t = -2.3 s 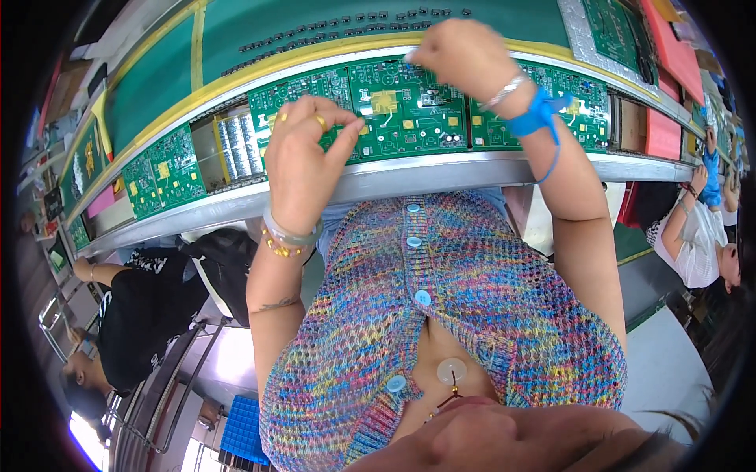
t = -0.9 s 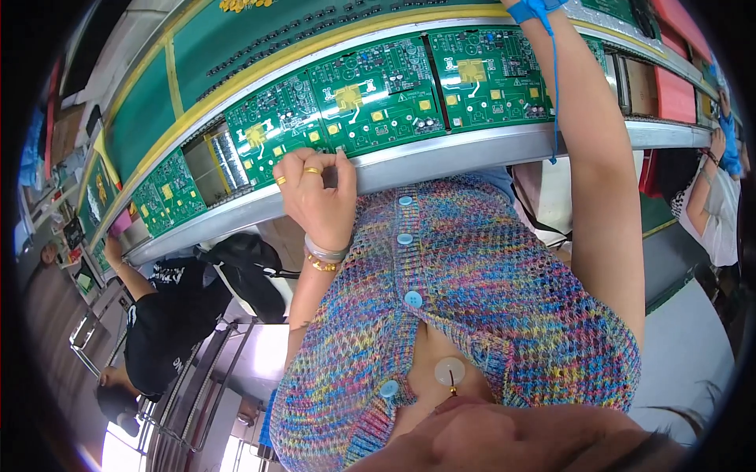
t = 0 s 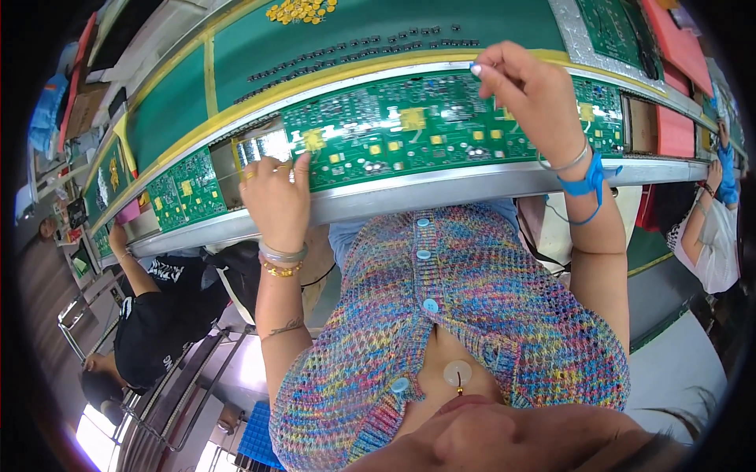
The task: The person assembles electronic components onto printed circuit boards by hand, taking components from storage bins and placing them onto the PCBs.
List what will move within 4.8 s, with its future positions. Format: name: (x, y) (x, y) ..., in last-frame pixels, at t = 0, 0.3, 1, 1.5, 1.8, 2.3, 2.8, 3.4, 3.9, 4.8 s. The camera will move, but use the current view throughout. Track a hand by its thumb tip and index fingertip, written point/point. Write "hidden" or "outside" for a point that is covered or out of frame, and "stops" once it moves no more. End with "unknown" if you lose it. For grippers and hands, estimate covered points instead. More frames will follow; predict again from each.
green circuit board: (331, 139) (375, 130) (375, 130) (375, 130) (375, 130) (375, 130) (375, 130) (396, 121) (591, 113) (580, 117)
green circuit board: (435, 122) (471, 116) (471, 116) (471, 116) (471, 116) (471, 116) (471, 116) (501, 116) (635, 125) (632, 123)
green circuit board: (520, 120) (554, 115) (554, 115) (554, 115) (554, 115) (554, 115) (554, 115) hidden hidden hidden
green circuit board: (201, 186) (201, 186) (201, 186) (201, 186) (201, 186) (201, 186) (201, 186) (205, 182) (299, 141) (404, 127)
green circuit board: (165, 202) (165, 202) (165, 202) (165, 202) (165, 202) (165, 202) (165, 202) (171, 199) (231, 162) (312, 146)
left hand: (309, 157)/(291, 169) (324, 65)/(306, 72) (318, 38)/(320, 29) (331, 157)/(326, 153) (347, 187)/(339, 182) (340, 185)/(333, 185) (337, 181)/(330, 184) (176, 206)/(169, 191) (240, 190)/(216, 185) (240, 106)/(238, 99)
right hand: (479, 71)/(479, 71) (442, 101)/(444, 97) (389, 89)/(404, 93) (386, 85)/(401, 88) (387, 214)/(396, 202) (393, 242)/(397, 234) (388, 241)/(392, 233) (365, 182)/(358, 161) (540, 129)/(538, 109) (464, 80)/(467, 72)

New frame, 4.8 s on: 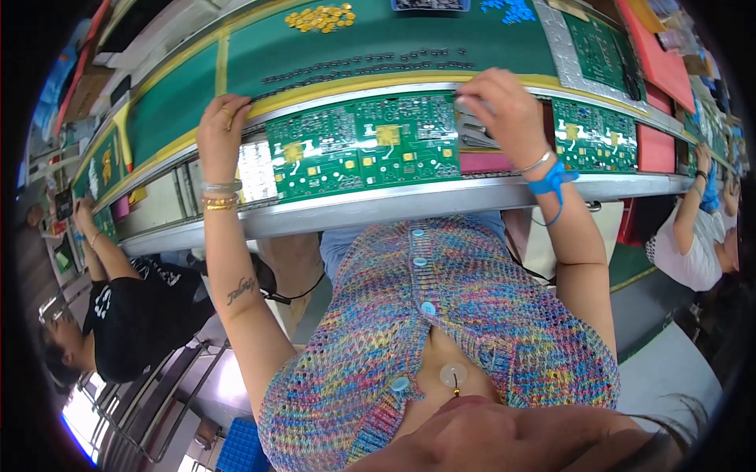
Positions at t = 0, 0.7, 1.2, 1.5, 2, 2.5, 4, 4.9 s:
left hand: (247, 106)/(246, 99) (246, 119)/(243, 111) (267, 152)/(269, 142) (267, 152)/(269, 142) (288, 151)/(289, 140) (337, 129)/(334, 122) (418, 118)/(416, 109) (328, 22)/(318, 20)
right hand: (467, 100)/(471, 92) (424, 118)/(426, 111) (426, 119)/(425, 111) (426, 118)/(426, 110) (500, 31)/(501, 22) (510, 26)/(512, 24) (477, 80)/(477, 73) (437, 98)/(445, 99)

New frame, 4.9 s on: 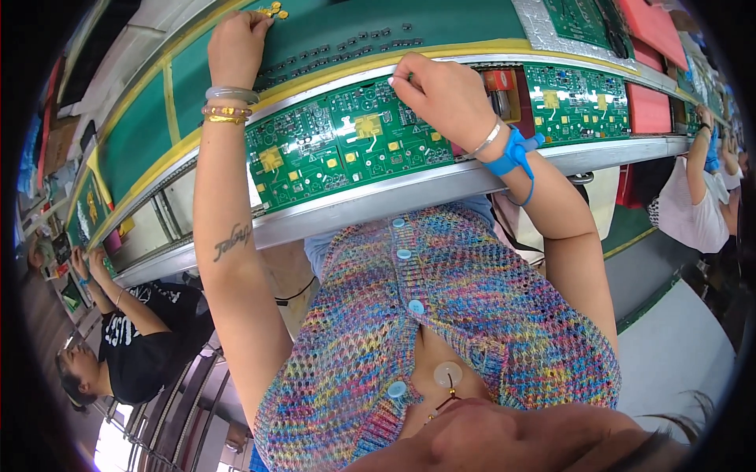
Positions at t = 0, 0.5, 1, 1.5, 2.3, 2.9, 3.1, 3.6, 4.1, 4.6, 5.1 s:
left hand: (269, 23)/(259, 24) (273, 18)/(271, 17) (311, 48)/(304, 46) (356, 185)/(350, 180) (349, 185)/(341, 187) (350, 184)/(344, 190) (346, 177)/(334, 180) (262, 37)/(254, 32) (263, 138)/(265, 132) (285, 158)/(286, 155) (324, 161)/(325, 157)
right hand: (393, 82)/(403, 80) (401, 84)/(410, 86) (400, 83)/(411, 87) outside (434, 31)/(435, 29) (427, 36)/(428, 33) (434, 44)/(435, 41) (370, 125)/(375, 119) (317, 107)/(332, 106) (321, 100)/(336, 98) outside

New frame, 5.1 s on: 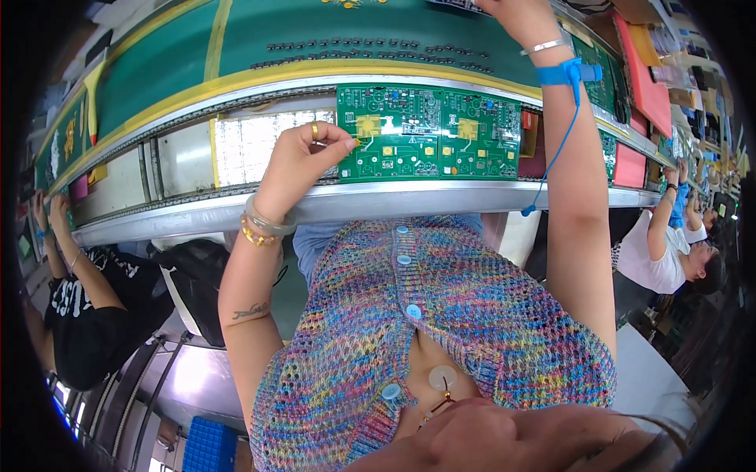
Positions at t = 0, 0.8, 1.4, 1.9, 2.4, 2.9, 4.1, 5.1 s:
left hand: (347, 148)/(346, 146) (322, 186)/(316, 186) (319, 188)/(313, 190) (324, 180)/(315, 183) outside (412, 23)/(419, 11) (371, 170)/(373, 155) (388, 173)/(395, 158)
right hand: outside outside outside (470, 26)/(477, 20) (488, 136)/(487, 120) (490, 174)/(491, 165) outside (462, 20)/(464, 18)

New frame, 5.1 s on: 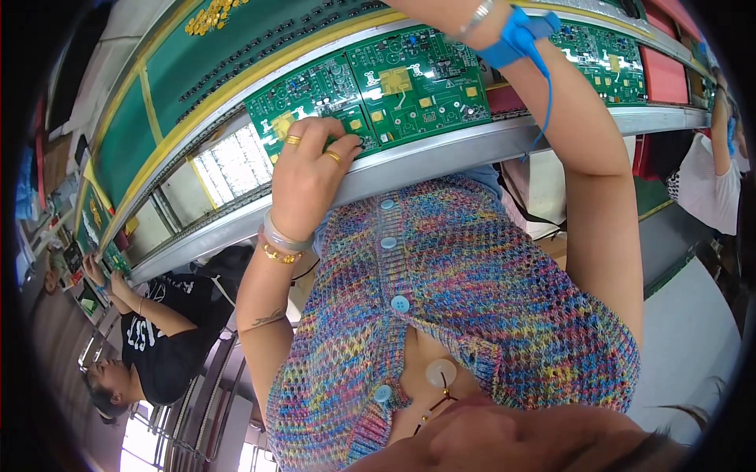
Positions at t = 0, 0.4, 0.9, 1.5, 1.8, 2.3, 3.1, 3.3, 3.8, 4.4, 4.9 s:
left hand: (356, 152)/(355, 136) outside outside outside (327, 137)/(327, 122) (336, 154)/(333, 141) (338, 156)/(338, 144) (336, 156)/(338, 144) (334, 157)/(325, 146) (334, 158)/(323, 150) (305, 156)/(283, 147)
right hand: outside (464, 80)/(466, 67) (484, 109)/(487, 97) (474, 116)/(477, 102) (466, 125)/(468, 110) (427, 175)/(426, 158) (418, 184)/(416, 167) (417, 186)/(414, 169) (413, 193)/(409, 175) (411, 201)/(404, 181) (410, 208)/(401, 189)

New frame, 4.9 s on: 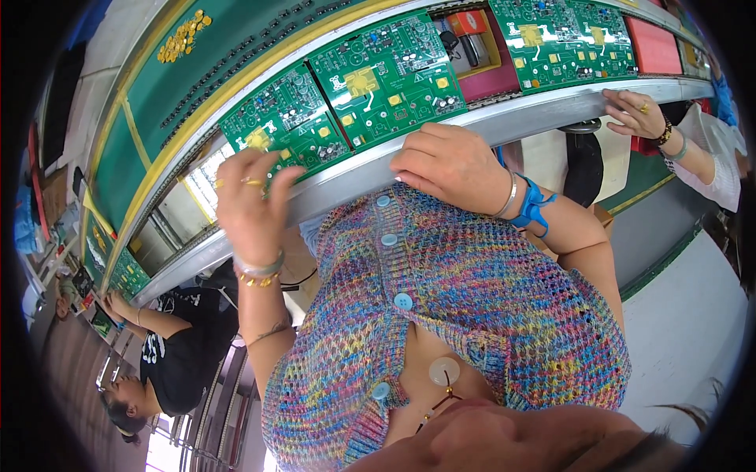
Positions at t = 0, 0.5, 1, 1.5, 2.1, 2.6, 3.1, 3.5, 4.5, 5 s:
green circuit board: (386, 78) (386, 78) (610, 42) (638, 47) stops
green circuit board: (282, 124) (282, 124) (524, 32) (605, 40) stops
green circuit board: (130, 277) (130, 277) (130, 277) (130, 277) (145, 253) (150, 246) (183, 210) (274, 136) (375, 90) (375, 90)
green circuit board: hidden hidden hidden (122, 303) (128, 275) (132, 267) (151, 242) (205, 187) (279, 139) (279, 139)
left hand: (291, 163)/(269, 157) (301, 137)/(288, 144) (366, 121)/(351, 108) (176, 204)/(157, 215) (133, 249)/(135, 268) (135, 248)/(136, 265) (178, 226)/(157, 236) (282, 212)/(224, 187) (175, 143)/(170, 138) (173, 146)/(168, 143)
right hand: (402, 206)/(391, 187) (314, 211)/(310, 193) (467, 99)/(470, 86) (581, 63)/(582, 51) (559, 68)/(556, 53) (495, 56)/(484, 37) (429, 78)/(420, 65) (393, 10)/(390, 1) (394, 52)/(389, 43) (395, 58)/(386, 49)

